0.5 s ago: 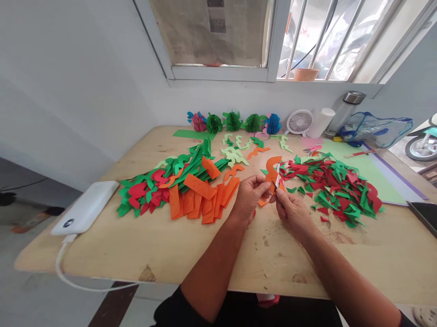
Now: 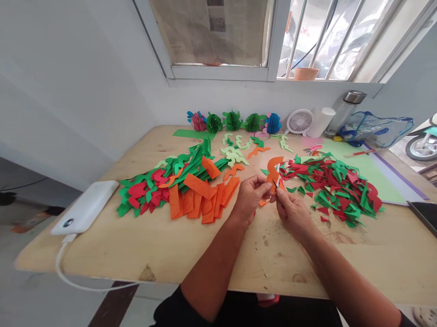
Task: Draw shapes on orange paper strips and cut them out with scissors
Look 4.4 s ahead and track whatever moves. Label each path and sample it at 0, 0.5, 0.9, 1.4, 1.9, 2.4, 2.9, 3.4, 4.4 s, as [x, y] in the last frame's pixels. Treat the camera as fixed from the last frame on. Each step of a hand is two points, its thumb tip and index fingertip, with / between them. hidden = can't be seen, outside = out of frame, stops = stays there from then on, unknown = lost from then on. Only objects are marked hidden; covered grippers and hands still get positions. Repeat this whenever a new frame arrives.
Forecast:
curved orange paper cutout: [273, 171] [272, 170] [272, 171] [272, 171] [272, 171] [267, 173] [283, 184] [282, 184] [275, 174]
small dark scissors: [279, 186] [279, 187] [279, 187] [279, 187] [279, 186] [283, 190] [297, 188] [295, 187] [279, 195]
left hand: [274, 185]/[270, 187] [273, 183]/[269, 186] [273, 184]/[270, 187] [273, 183]/[270, 187] [273, 183]/[270, 187] [266, 180]/[263, 183] [283, 195]/[278, 200] [284, 194]/[278, 196] [271, 181]/[267, 184]
right hand: [278, 188]/[274, 204] [277, 188]/[273, 203] [277, 188]/[274, 203] [277, 188]/[274, 203] [277, 188]/[273, 202] [283, 184]/[278, 198] [283, 186]/[288, 194] [284, 186]/[290, 200] [279, 188]/[272, 202]

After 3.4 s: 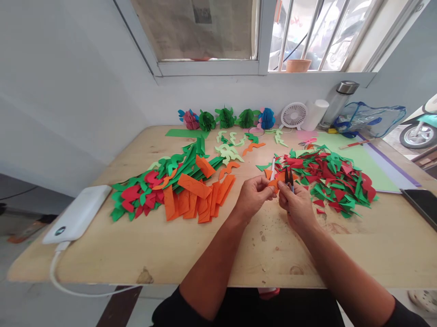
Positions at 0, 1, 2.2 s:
curved orange paper cutout: [277, 179] [269, 170] [265, 165]
small dark scissors: [290, 182] [274, 190] [270, 189]
left hand: [279, 189]/[273, 192] [265, 177]/[262, 180] [261, 174]/[258, 178]
right hand: [278, 181]/[285, 195] [273, 183]/[268, 198] [270, 184]/[274, 205]

